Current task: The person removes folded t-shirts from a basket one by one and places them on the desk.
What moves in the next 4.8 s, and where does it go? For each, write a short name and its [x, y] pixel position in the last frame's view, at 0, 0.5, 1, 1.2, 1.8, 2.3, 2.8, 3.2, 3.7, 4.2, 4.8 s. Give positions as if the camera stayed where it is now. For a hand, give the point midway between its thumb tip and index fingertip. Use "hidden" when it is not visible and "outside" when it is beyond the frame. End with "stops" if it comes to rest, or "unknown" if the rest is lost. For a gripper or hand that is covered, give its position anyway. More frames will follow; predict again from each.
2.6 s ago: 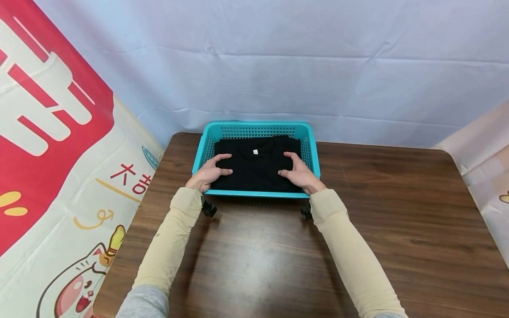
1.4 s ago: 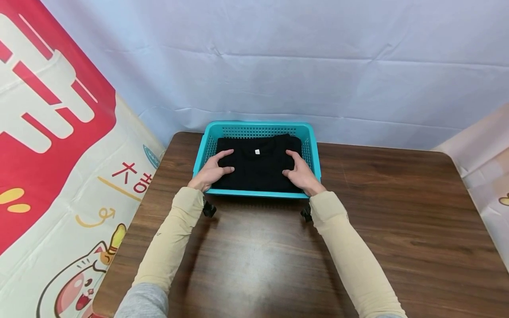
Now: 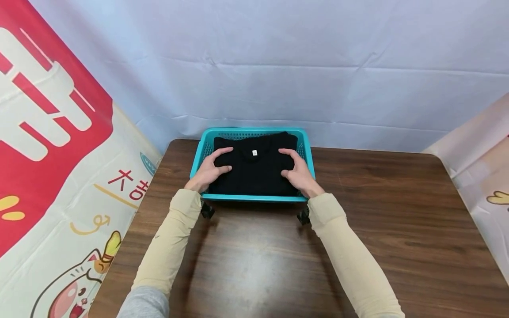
folded black t-shirt with white tag: [254, 165] [258, 162] [262, 163] [263, 162] [277, 165] [291, 163] [306, 163] [318, 165] [330, 168] [344, 170] [355, 173]
left hand: [238, 158] [240, 149] [241, 147] [241, 145] [255, 151] [266, 150] [279, 151] [290, 152] [301, 155] [316, 157] [329, 163]
right hand: [287, 160] [289, 155] [296, 154] [301, 154] [317, 157] [333, 156] [349, 156] [361, 157] [372, 158] [386, 160] [397, 165]

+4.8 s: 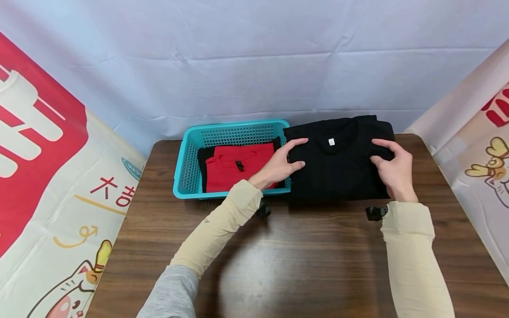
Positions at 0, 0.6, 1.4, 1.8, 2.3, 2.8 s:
folded black t-shirt with white tag: [338, 159] [346, 162] [348, 168] [348, 170] [346, 171] [343, 172]
left hand: [312, 151] [319, 157] [322, 161] stops
right hand: [378, 147] [385, 152] [386, 157] [384, 159] [381, 159] [380, 156]

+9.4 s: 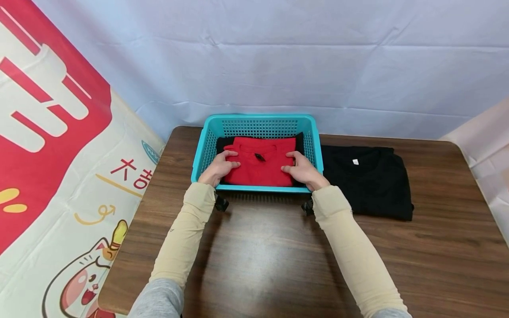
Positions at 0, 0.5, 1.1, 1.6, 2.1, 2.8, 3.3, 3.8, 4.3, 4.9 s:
left hand: [245, 158] [248, 159] [248, 158] [249, 158] [247, 155] [249, 157] [248, 149] stops

